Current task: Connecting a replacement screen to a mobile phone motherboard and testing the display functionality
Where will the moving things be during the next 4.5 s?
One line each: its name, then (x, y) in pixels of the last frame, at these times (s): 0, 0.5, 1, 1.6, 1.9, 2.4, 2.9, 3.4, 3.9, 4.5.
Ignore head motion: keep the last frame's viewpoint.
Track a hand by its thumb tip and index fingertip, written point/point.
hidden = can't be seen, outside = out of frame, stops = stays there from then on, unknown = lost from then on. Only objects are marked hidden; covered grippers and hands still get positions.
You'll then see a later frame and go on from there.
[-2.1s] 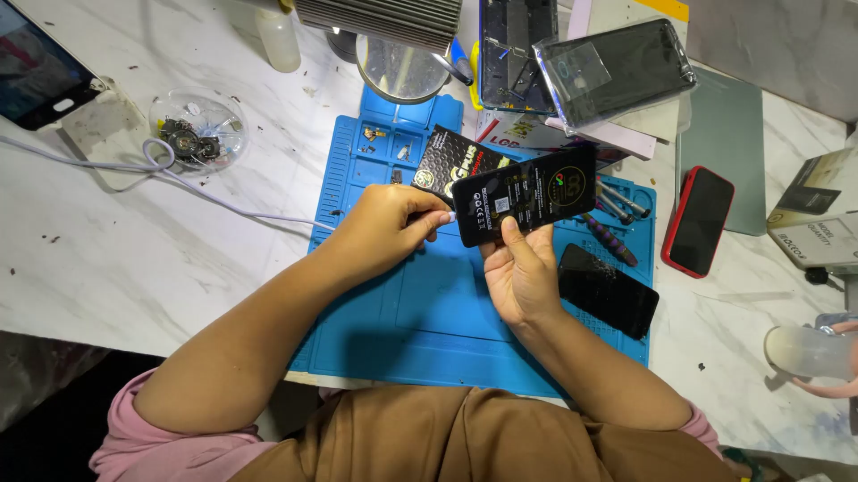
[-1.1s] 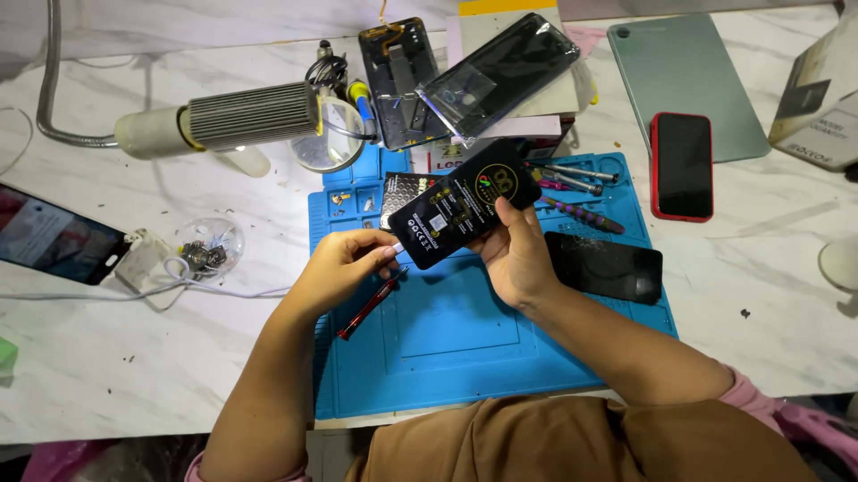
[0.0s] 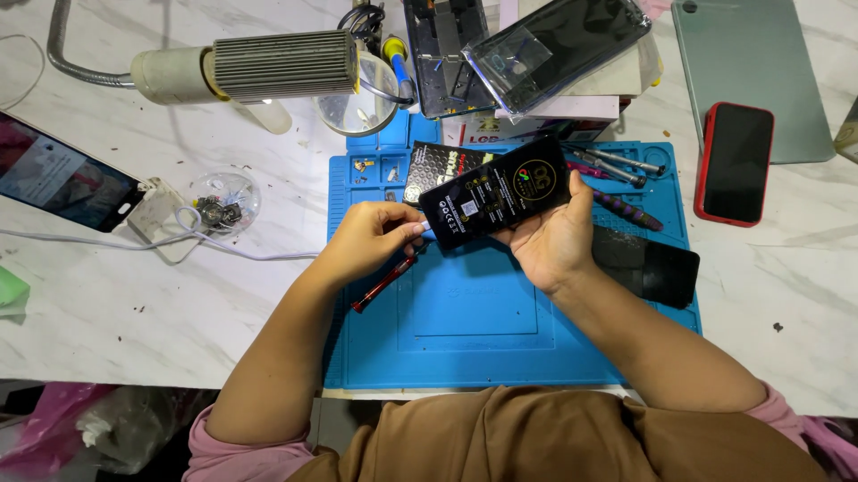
left hand: (421, 231)/(426, 230) (426, 233)/(432, 232) (417, 231)/(423, 232) (421, 236)/(426, 236) (420, 229)/(424, 229) (421, 233)/(421, 236) (427, 229)/(427, 207) (437, 218)/(442, 198) (434, 226)/(440, 205) (435, 221)/(440, 205)
right hand: (574, 167)/(524, 168) (570, 165)/(523, 169) (561, 163)/(518, 167) (559, 164)/(519, 166) (560, 164)/(520, 166) (561, 165)/(519, 166) (557, 167)/(517, 168) (554, 167)/(511, 169) (560, 171)/(513, 169) (562, 168)/(513, 171)

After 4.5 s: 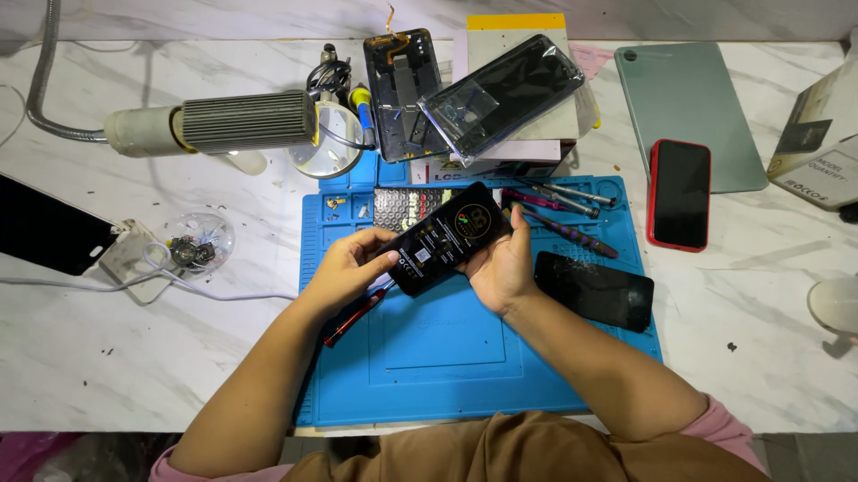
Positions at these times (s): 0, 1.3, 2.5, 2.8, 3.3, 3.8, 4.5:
left hand: (398, 257)/(403, 241) (437, 284)/(434, 201) (435, 279)/(435, 219) stops

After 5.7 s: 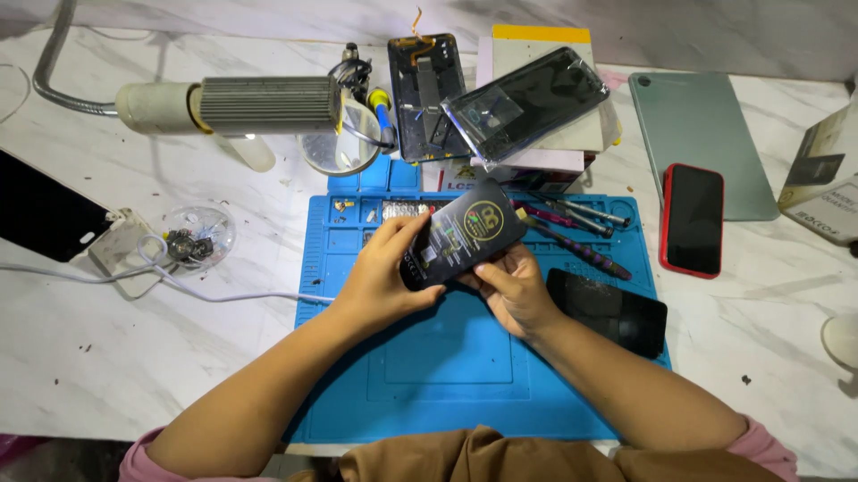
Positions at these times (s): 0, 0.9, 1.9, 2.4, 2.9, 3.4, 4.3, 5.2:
right hand: (477, 268)/(482, 232) (469, 275)/(467, 236) (466, 275)/(468, 247) stops

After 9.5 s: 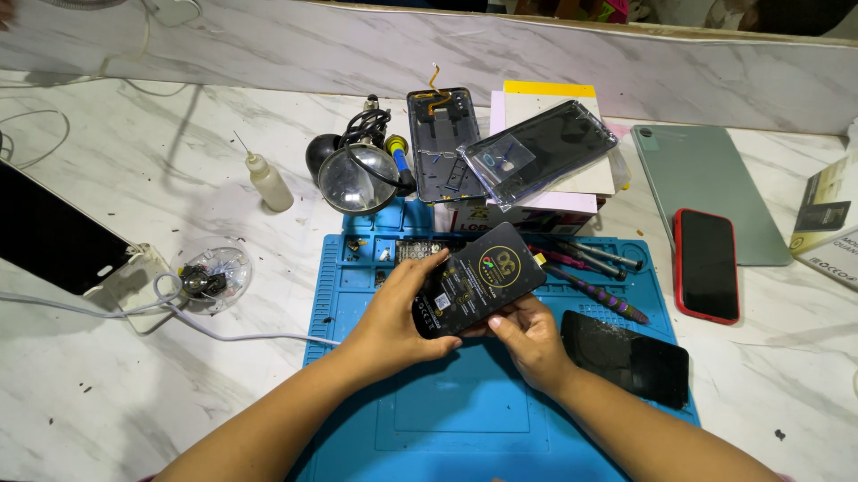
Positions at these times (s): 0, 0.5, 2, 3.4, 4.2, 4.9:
black phone with printed replacement screen: (477, 283) (474, 290) (415, 308) (474, 351) (471, 293) (463, 285)
pink metal precision tool: (562, 258) (562, 258) hidden (577, 363) (610, 347) (544, 365)
left hand: (456, 341)/(448, 247) (453, 338)/(446, 250) (371, 386)/(432, 318) (435, 408)/(493, 337) (460, 359)/(453, 277) (458, 347)/(448, 271)
right hand: (487, 320)/(482, 297) (484, 332)/(471, 318) (569, 258)/(567, 265) (512, 337)/(532, 307) (627, 358)/(580, 314) (505, 349)/(516, 343)

